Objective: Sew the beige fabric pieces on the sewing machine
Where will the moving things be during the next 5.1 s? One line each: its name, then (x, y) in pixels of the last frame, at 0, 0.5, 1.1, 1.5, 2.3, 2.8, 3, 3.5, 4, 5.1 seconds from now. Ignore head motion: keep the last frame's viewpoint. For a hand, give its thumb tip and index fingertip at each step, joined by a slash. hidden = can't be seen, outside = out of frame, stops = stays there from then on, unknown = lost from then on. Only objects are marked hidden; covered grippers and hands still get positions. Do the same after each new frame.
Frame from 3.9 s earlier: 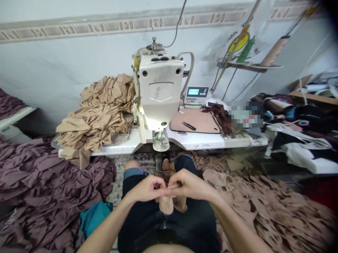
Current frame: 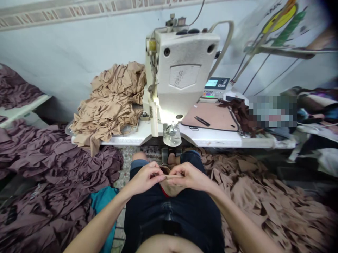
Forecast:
beige fabric piece: (170, 184) (168, 180) (171, 169) (172, 159) (170, 152) (158, 151) (163, 154) (176, 198) (175, 182) (173, 165)
left hand: (165, 176)/(163, 181) (166, 170)/(165, 166) (162, 154)/(167, 159) (167, 142)/(162, 146) (163, 131)/(157, 135) (148, 138)/(146, 140) (154, 147)/(154, 152) (177, 177)/(174, 187) (166, 171)/(167, 168) (164, 153)/(166, 148)
right hand: (168, 180)/(169, 181) (175, 170)/(175, 178) (181, 156)/(179, 162) (183, 141)/(181, 149) (186, 138)/(183, 144) (164, 156)/(161, 154) (166, 151)/(163, 154) (172, 196)/(180, 204) (179, 172)/(181, 177) (182, 150)/(183, 157)

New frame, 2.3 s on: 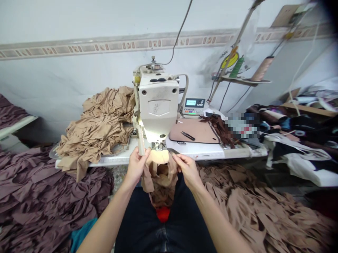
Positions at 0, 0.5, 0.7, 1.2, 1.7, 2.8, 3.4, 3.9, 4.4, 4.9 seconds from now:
beige fabric piece: (160, 169) (148, 170) (153, 172) (169, 221) (167, 202) (163, 184) (164, 171) (165, 167) (178, 185) (203, 195)
left hand: (152, 149)/(147, 153) (138, 157)/(136, 158) (145, 165)/(145, 171) (168, 196)/(167, 208) (157, 191)/(158, 187) (153, 171)/(155, 166) (154, 156)/(150, 160) (155, 147)/(152, 148) (120, 158)/(120, 156) (102, 146)/(100, 146)
right hand: (173, 155)/(171, 160) (154, 174)/(151, 172) (155, 169)/(153, 172) (164, 219)/(173, 227) (169, 190)/(172, 196) (170, 166)/(172, 173) (171, 154)/(173, 160) (174, 149)/(174, 153) (196, 174)/(198, 185) (219, 175)/(221, 176)

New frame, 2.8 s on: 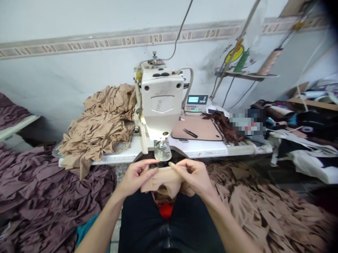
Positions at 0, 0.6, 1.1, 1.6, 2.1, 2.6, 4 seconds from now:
beige fabric piece: (166, 181) (167, 169) (168, 165) (181, 183) (207, 193) hidden hidden
beige fabric piece: hidden hidden hidden hidden hidden (86, 133) (165, 198)
left hand: (156, 169)/(158, 163) (157, 154)/(153, 158) (158, 145)/(154, 146) (122, 156)/(123, 154) (104, 145)/(102, 145) (89, 128)/(89, 131) (149, 203)/(146, 208)
right hand: (173, 164)/(175, 171) (174, 152)/(176, 157) (177, 147)/(177, 151) (200, 171)/(201, 183) (223, 172)/(224, 174) (184, 196)/(186, 200) (182, 182)/(189, 191)

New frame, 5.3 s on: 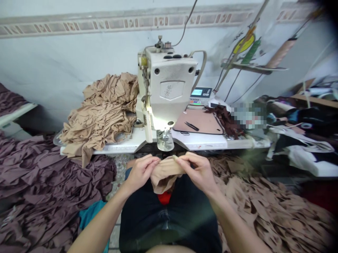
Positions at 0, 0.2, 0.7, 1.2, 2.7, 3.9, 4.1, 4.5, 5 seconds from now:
beige fabric piece: (166, 174) (168, 168) (169, 159) (171, 156) (177, 205) (166, 170) (167, 161) (169, 155) (166, 155)
left hand: (158, 161)/(162, 164) (160, 152)/(161, 156) (160, 139)/(154, 140) (161, 135)/(155, 136) (171, 191)/(166, 197) (158, 152)/(157, 148) (158, 143)/(154, 141) (159, 138)/(154, 135) (154, 139)/(150, 139)
right hand: (177, 158)/(176, 165) (177, 150)/(177, 156) (179, 141)/(179, 147) (179, 139)/(179, 145) (175, 194)/(171, 193) (175, 149)/(176, 155) (174, 143)/(177, 148) (178, 136)/(179, 143) (179, 144)/(176, 153)

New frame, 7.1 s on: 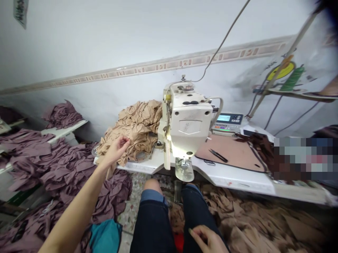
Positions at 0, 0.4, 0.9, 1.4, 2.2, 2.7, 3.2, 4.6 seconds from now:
beige fabric piece: (129, 141) (156, 186) (180, 239) (184, 230) (182, 217) (182, 198) (186, 192) (182, 204)
left hand: (131, 142)/(128, 142) (153, 183)/(154, 183) (179, 240)/(179, 240) (183, 217)/(184, 226) (177, 200)/(179, 196) (173, 179)/(176, 185) (178, 167)/(174, 167) (170, 195)/(166, 202)
right hand: (190, 233)/(192, 242) (182, 225)/(180, 232) (179, 240)/(184, 248) (189, 222)/(192, 229) (188, 203)/(190, 210) (192, 179)/(193, 188) (196, 170)/(198, 177) (184, 200)/(194, 215)

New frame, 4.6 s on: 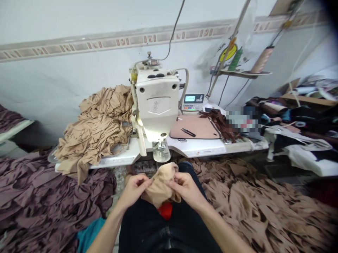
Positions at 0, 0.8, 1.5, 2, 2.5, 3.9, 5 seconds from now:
beige fabric piece: (163, 184) (168, 204) (168, 185) (163, 175) (165, 165) hidden hidden
beige fabric piece: hidden hidden hidden hidden hidden (101, 135) (167, 199)
left hand: (152, 180)/(149, 187) (167, 196)/(165, 203) (153, 170)/(158, 174) (155, 156)/(151, 159) (156, 146)/(153, 146) (103, 136)/(103, 138) (162, 191)/(160, 199)
right hand: (164, 180)/(174, 189) (169, 192)/(173, 196) (172, 167)/(173, 173) (171, 154)/(174, 160) (174, 148)/(175, 153) unknown

